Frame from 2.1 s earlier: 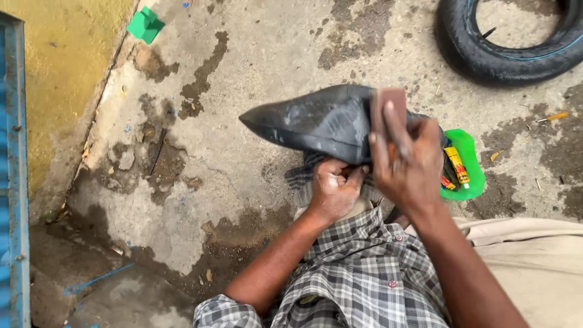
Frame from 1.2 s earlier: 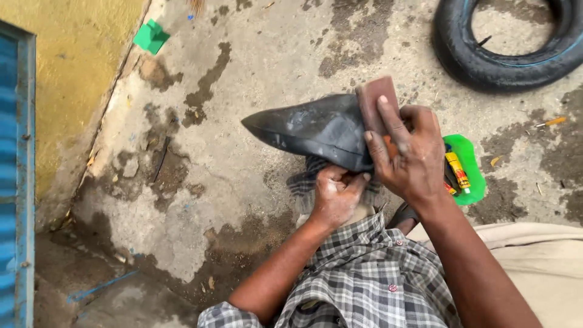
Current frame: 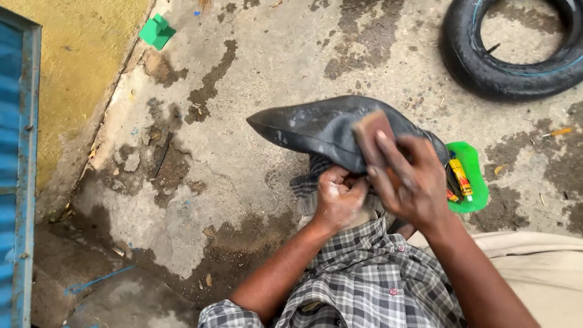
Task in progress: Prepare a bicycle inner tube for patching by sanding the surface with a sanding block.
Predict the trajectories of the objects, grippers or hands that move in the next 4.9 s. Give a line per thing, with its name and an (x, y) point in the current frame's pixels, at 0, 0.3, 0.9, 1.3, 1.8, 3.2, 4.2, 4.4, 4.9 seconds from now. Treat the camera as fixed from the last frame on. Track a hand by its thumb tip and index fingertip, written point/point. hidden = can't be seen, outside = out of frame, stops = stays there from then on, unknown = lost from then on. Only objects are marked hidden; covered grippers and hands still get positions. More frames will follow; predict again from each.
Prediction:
black deflated inner tube: (337, 132) (342, 134) (340, 134) (341, 132) (340, 133) (341, 135) (339, 136) (344, 130) (355, 133)
sanding block with orange handle: (378, 144) (394, 162) (374, 128) (387, 140) (406, 117) (417, 157) (415, 157) (413, 155) (419, 146)
left hand: (368, 179)/(366, 182) (367, 180)/(367, 182) (368, 181)/(366, 188) (368, 180)/(366, 186) (368, 177)/(367, 179) (373, 178)/(370, 183) (358, 163)/(362, 163) (344, 141)/(354, 141) (344, 147)/(356, 143)
right hand: (372, 171)/(382, 136) (389, 178)/(401, 148) (368, 157)/(380, 122) (378, 166)/(393, 134) (391, 149)/(414, 117) (392, 178)/(412, 147) (406, 165)/(431, 137) (404, 166)/(425, 139) (405, 163)/(426, 133)

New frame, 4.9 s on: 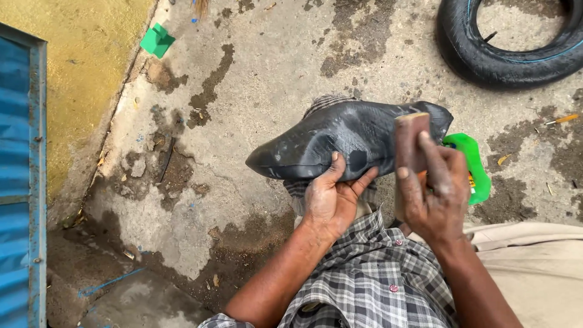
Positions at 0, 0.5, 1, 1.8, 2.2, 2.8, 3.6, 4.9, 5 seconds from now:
sanding block with orange handle: (412, 150) (424, 113) (411, 137) (410, 128) (397, 153) (402, 154) (406, 139) (389, 163) (380, 166)
left hand: (336, 154)/(348, 148) (349, 151)/(353, 135) (356, 155)/(360, 142) (343, 158)/(348, 146) (339, 152)/(349, 141) (352, 156)/(359, 144) (350, 154)/(359, 139) (338, 155)/(349, 143) (340, 154)/(352, 143)
right hand: (398, 169)/(419, 137) (393, 145)/(417, 108) (390, 156)/(410, 123) (392, 144)/(411, 110) (389, 169)/(410, 136) (390, 165)/(411, 132) (385, 159)/(404, 127) (385, 175)/(399, 144) (372, 175)/(382, 142)

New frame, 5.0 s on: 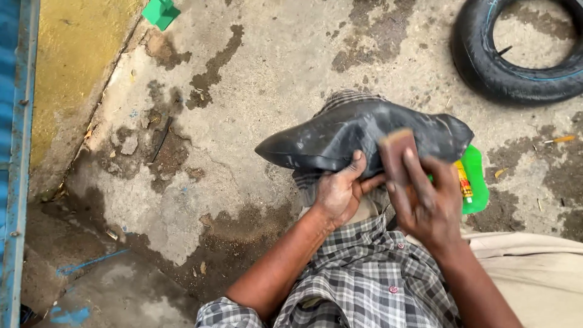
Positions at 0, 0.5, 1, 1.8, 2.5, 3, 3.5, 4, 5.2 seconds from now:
black deflated inner tube: (363, 135) (373, 139) (359, 139) (359, 134) (365, 133) (366, 137) (366, 139) (354, 145) (350, 141)
sanding block with orange handle: (401, 164) (434, 163) (400, 158) (398, 161) (414, 170) (413, 172) (421, 135) (448, 109) (412, 129)
left hand: (359, 149)/(372, 139) (375, 172)/(375, 167) (374, 180)/(369, 161) (374, 175)/(372, 162) (374, 173)/(365, 155) (384, 175)/(381, 163) (384, 184)/(383, 174) (381, 183)/(380, 173) (376, 183)/(376, 183)
right hand: (390, 172)/(407, 140) (425, 181)/(443, 152) (392, 180)/(401, 147) (390, 173)/(405, 143) (396, 183)/(415, 155) (398, 175)/(417, 146) (401, 157)/(424, 125) (422, 135)/(447, 109) (393, 151)/(416, 118)

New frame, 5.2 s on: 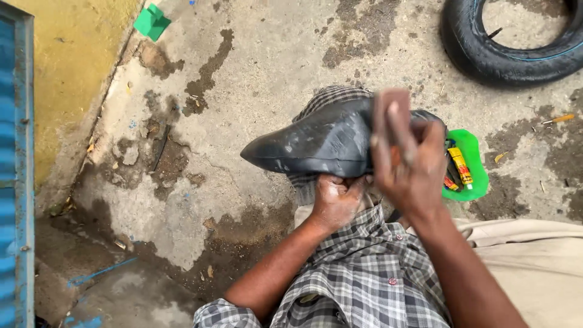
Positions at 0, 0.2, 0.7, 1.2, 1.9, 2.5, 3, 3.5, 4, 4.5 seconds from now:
black deflated inner tube: (339, 139) (345, 140) (347, 137) (347, 138) (347, 143) (337, 138) (316, 146) (292, 160) (300, 154) (303, 155)
sanding block with orange handle: (392, 125) (408, 163) (384, 187) (382, 163) (415, 149) (567, 132) (513, 158) (482, 161) stops
yellow glue tube: (460, 167) (460, 167) (460, 167) (460, 167) (460, 167) (460, 167) (460, 167) (459, 163) (488, 154) (452, 173)
left hand: (367, 180)/(367, 180) (366, 179)/(366, 172) (366, 180)/(365, 168) (363, 182)/(366, 179) (359, 184)/(358, 180) (321, 173)/(318, 162) (257, 171)/(268, 165) (261, 195)/(262, 197) (274, 188)/(267, 173) (285, 191)/(276, 178)
right hand: (379, 148)/(398, 113) (391, 184)/(411, 151) (385, 195)/(395, 168) (367, 181)/(382, 148) (397, 159)/(417, 126) (562, 128)/outside (513, 162)/(535, 151) (455, 172)/(462, 165) (473, 162)/(482, 155) (455, 182)/(458, 162)

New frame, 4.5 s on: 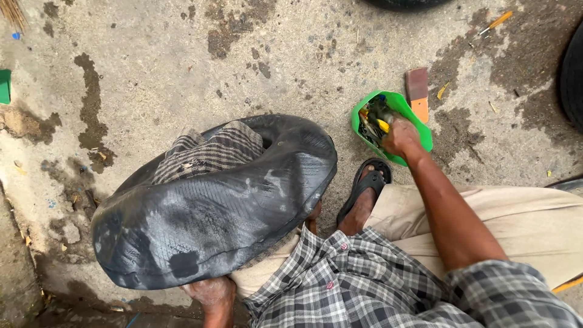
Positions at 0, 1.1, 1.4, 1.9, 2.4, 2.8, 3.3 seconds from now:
black deflated inner tube: (214, 208) (214, 215) (216, 215) (215, 218) (219, 218) (252, 194) (242, 218)
yellow glue tube: (385, 128) (389, 127) (390, 143) (378, 123) (377, 128) (384, 130) (430, 134)
left hand: (214, 257)/(191, 262) (226, 260)/(204, 258) (229, 264)/(207, 259) (231, 266)/(206, 263) (224, 270)/(210, 265) (232, 263)/(226, 254) (222, 295)/(213, 253)
right hand: (391, 137)/(388, 111) (392, 123)/(395, 127) (393, 152)/(396, 145) (386, 126)/(384, 122) (386, 130)/(380, 122) (388, 140)/(390, 130) (408, 147)/(418, 137)

